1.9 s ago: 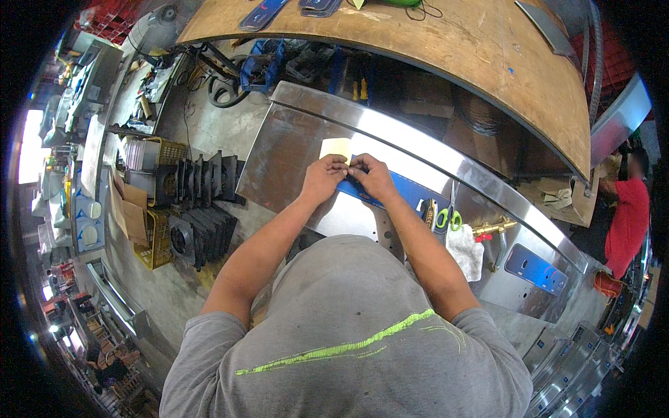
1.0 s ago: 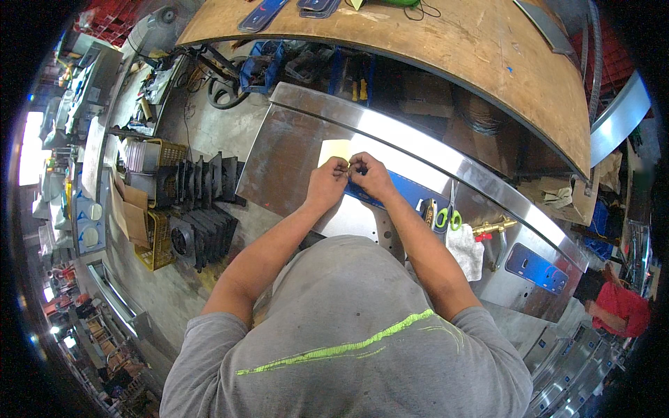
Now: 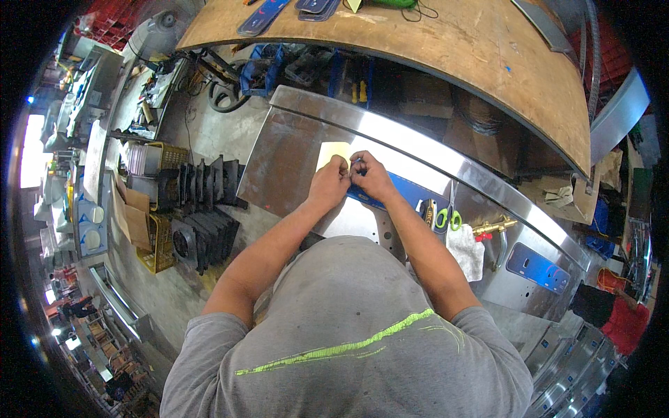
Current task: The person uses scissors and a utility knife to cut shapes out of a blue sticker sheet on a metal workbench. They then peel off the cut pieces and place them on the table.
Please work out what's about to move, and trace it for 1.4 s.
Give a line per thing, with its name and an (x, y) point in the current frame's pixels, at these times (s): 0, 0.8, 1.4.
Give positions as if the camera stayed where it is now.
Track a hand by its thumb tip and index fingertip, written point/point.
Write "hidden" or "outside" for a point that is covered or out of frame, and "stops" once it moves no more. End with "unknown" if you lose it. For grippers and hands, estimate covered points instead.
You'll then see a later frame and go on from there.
left hand: (345, 175)/(341, 166) (341, 167)/(338, 167) (300, 154)/(299, 151)

